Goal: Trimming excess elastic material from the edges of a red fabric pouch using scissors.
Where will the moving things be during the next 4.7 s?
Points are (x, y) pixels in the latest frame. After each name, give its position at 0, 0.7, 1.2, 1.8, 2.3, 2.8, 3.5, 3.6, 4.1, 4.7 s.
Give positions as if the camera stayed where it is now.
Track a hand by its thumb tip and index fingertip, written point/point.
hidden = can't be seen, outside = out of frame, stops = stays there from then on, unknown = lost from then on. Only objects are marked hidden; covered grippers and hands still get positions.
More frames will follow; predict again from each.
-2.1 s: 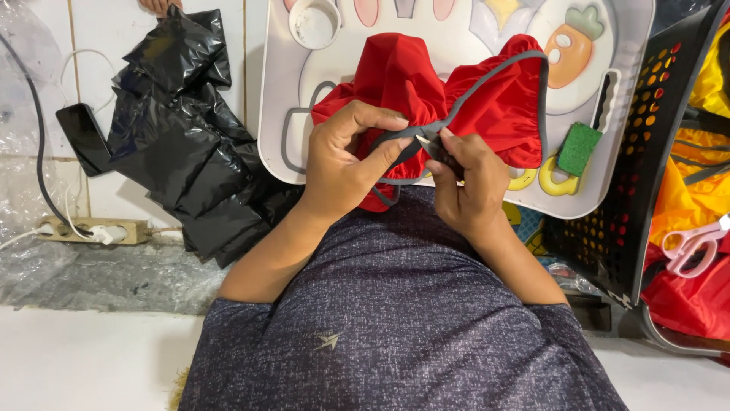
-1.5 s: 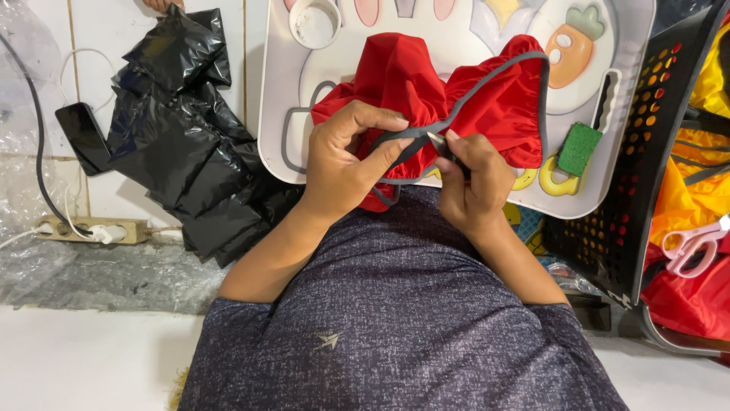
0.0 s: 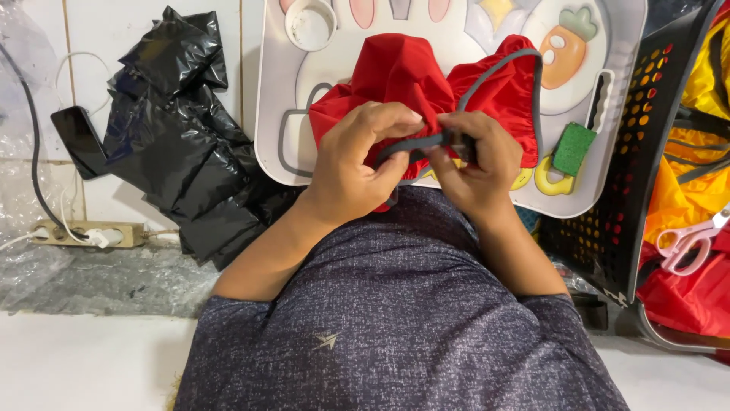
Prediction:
red fabric pouch with gray elastic trim: (428, 100) (436, 105) (428, 126) (430, 127) (437, 126) (439, 122) (420, 93) (426, 94) (419, 98) (431, 105)
small black thread snips: (462, 145) (547, 138) (524, 137) (507, 133) (469, 150) (482, 149) (514, 142) (504, 146) (512, 156) (502, 131)
left hand: (405, 140)/(417, 113) (365, 102)/(372, 93) (382, 123)/(376, 119) (386, 115)/(401, 125) (393, 125)/(404, 129) (408, 146)/(411, 142) (335, 89)/(328, 100) (346, 102)/(343, 103) (369, 125)/(373, 144) (350, 104)/(359, 124)
right hand: (429, 144)/(450, 116) (519, 132)/(512, 139) (501, 137)/(491, 139) (479, 133)/(476, 136) (459, 155)/(481, 127) (451, 161)/(480, 117) (511, 110)/(527, 121) (495, 116)/(515, 117) (532, 118)/(516, 122) (473, 126)/(471, 130)

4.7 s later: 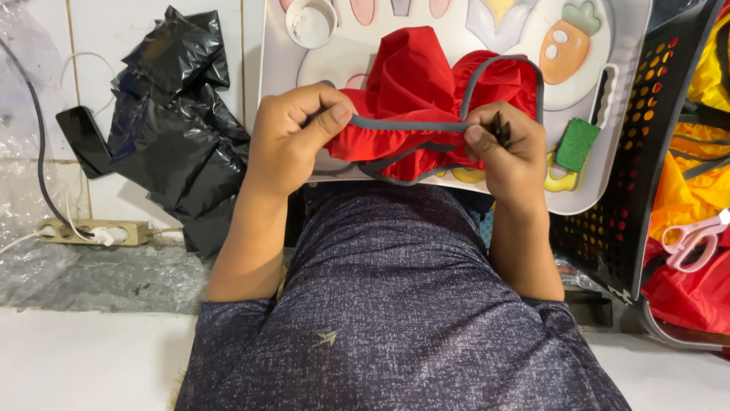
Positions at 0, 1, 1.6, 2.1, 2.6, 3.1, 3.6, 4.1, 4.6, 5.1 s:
red fabric pouch with gray elastic trim: (429, 105) (419, 114) (411, 120) (408, 119) (401, 122) (408, 125) (430, 118) (437, 114) (387, 68) (395, 91)
small black thread snips: (500, 131) (481, 144) (512, 112) (510, 114) (515, 126) (515, 133) (500, 144) (509, 158) (537, 125) (582, 143)
left hand: (349, 105)/(358, 124) (375, 124)/(381, 109) (322, 102)/(324, 129) (297, 93)/(299, 118) (283, 91)/(285, 124) (279, 93)/(282, 124) (357, 117)/(356, 132) (349, 87)/(374, 98) (270, 38)/(249, 24) (329, 92)/(322, 90)
right hand: (471, 126)/(469, 130) (444, 135)/(445, 128) (473, 109)/(478, 110) (471, 107)/(475, 110) (478, 116)/(479, 120) (480, 121)/(479, 127) (465, 124)/(461, 120) (512, 121)/(506, 124) (518, 81)/(547, 95) (540, 127)/(543, 124)

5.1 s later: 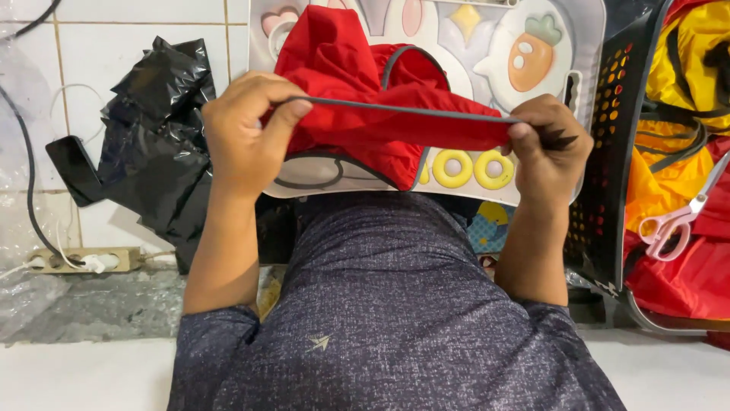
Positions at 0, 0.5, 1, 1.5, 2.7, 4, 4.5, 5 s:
red fabric pouch with gray elastic trim: (374, 100) (400, 121) (399, 119) (401, 117) (401, 114) (399, 114) (382, 130) (379, 130)
small black thread snips: (554, 139) (601, 151) (516, 135) (526, 133) (454, 182) (538, 170) (506, 155) (508, 158)
left hand: (310, 105)/(304, 103) (305, 102)/(313, 107) (342, 108)/(347, 97) (330, 96)/(339, 95) (386, 140)/(392, 155) (319, 108)/(332, 133) (440, 339)/(448, 331) outside
right hand: (513, 126)/(517, 124) (560, 132)/(561, 136) (501, 115)/(504, 108) (498, 111)/(515, 102) (449, 153)/(445, 146) (555, 141)/(539, 140) (494, 137)/(499, 122) (503, 134)/(497, 123)

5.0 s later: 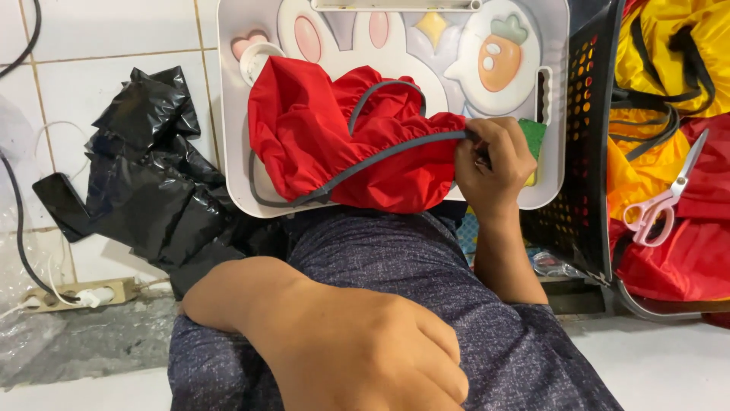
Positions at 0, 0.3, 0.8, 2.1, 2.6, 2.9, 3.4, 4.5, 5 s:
red fabric pouch with gray elastic trim: (354, 137) (360, 134) (364, 119) (371, 128) (377, 129) (371, 128) (356, 118) stops
small black thread snips: (482, 155) (495, 152) (504, 150) (531, 140) (545, 122) (523, 123) (437, 159) (454, 140) (456, 123)
left hand: outside outside (419, 158)/(411, 138) (323, 112)/(330, 124) (298, 108)/(295, 135) (325, 132)/(337, 142) (377, 163)/(387, 133) (363, 147)/(382, 147) (376, 151)/(379, 143)
right hand: (475, 132)/(468, 122) (486, 128)/(482, 112) (489, 126)/(491, 120) (500, 124)/(492, 126) (516, 114)/(510, 125) (492, 118)/(489, 125) (390, 150)/(397, 124) (415, 138)/(415, 133) (438, 142)/(438, 95)

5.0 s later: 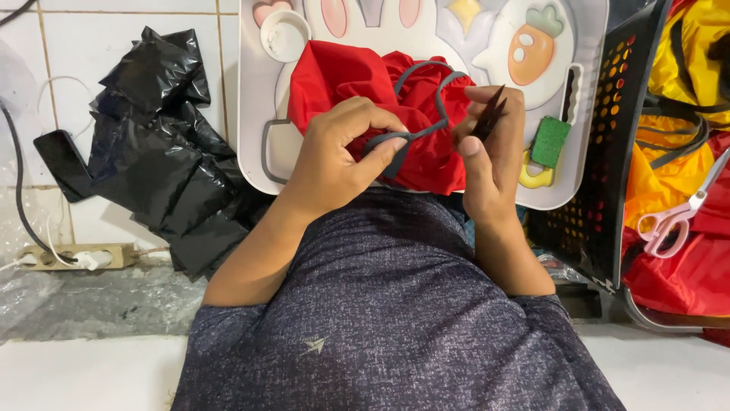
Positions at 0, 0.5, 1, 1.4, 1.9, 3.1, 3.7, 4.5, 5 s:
small black thread snips: (487, 118) (427, 151) (422, 149) (436, 156) (426, 159) (420, 157) (423, 159) (429, 157) (415, 151)
left hand: (401, 141)/(405, 133) (399, 130)/(404, 126) (398, 133)/(403, 130) (390, 121)/(399, 142) (398, 140)/(401, 156) (382, 140)/(406, 160) (381, 141)/(402, 158) (388, 123)/(381, 121) (393, 127)/(391, 132)
right hand: (467, 136)/(469, 87) (420, 166)/(433, 130) (420, 163)/(427, 133) (438, 167)/(437, 137) (426, 171)/(427, 140) (425, 172)/(426, 144) (425, 167)/(425, 143) (425, 168)/(431, 135) (414, 165)/(418, 135)

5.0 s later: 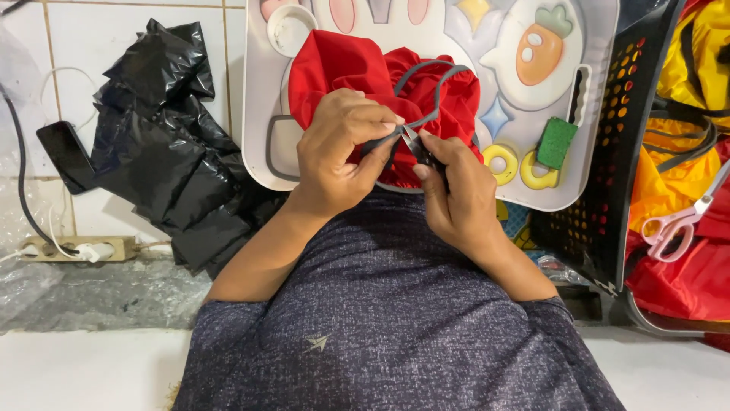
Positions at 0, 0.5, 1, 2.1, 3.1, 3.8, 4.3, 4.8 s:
small black thread snips: (420, 150) (436, 156) (421, 156) (424, 155) (421, 154) (458, 148) (479, 123) (466, 127)
left hand: (399, 125)/(397, 130) (398, 134)/(401, 141) (396, 141)/(403, 147) (396, 138)/(404, 147) (393, 140)/(402, 148) (404, 130)/(411, 127) (385, 127)/(398, 122) (393, 135)/(405, 135)
right hand: (419, 164)/(423, 133) (431, 168)/(435, 139) (422, 170)/(426, 143) (427, 168)/(430, 142) (422, 169)/(425, 141) (429, 145)/(451, 113) (451, 121)/(447, 125) (440, 125)/(439, 130)

